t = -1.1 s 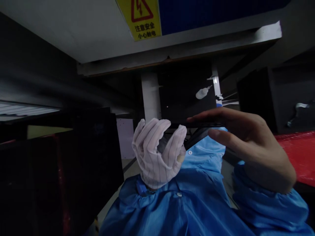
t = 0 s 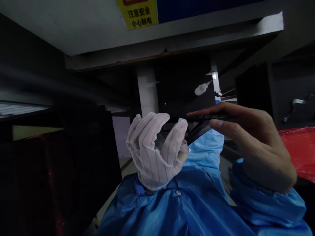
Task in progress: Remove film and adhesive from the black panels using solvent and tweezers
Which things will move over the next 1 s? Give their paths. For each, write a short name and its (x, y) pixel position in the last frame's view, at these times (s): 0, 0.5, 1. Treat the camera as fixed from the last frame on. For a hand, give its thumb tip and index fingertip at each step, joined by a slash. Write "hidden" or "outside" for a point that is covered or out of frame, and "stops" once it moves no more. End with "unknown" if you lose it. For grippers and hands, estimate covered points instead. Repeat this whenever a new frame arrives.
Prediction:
thin black panel: (190, 125) (199, 140) (198, 149)
left hand: (180, 134)/(182, 121) (201, 121)/(202, 114) (209, 117)/(202, 117)
right hand: (203, 116)/(195, 115) (208, 120)/(196, 120) (207, 128)/(198, 127)

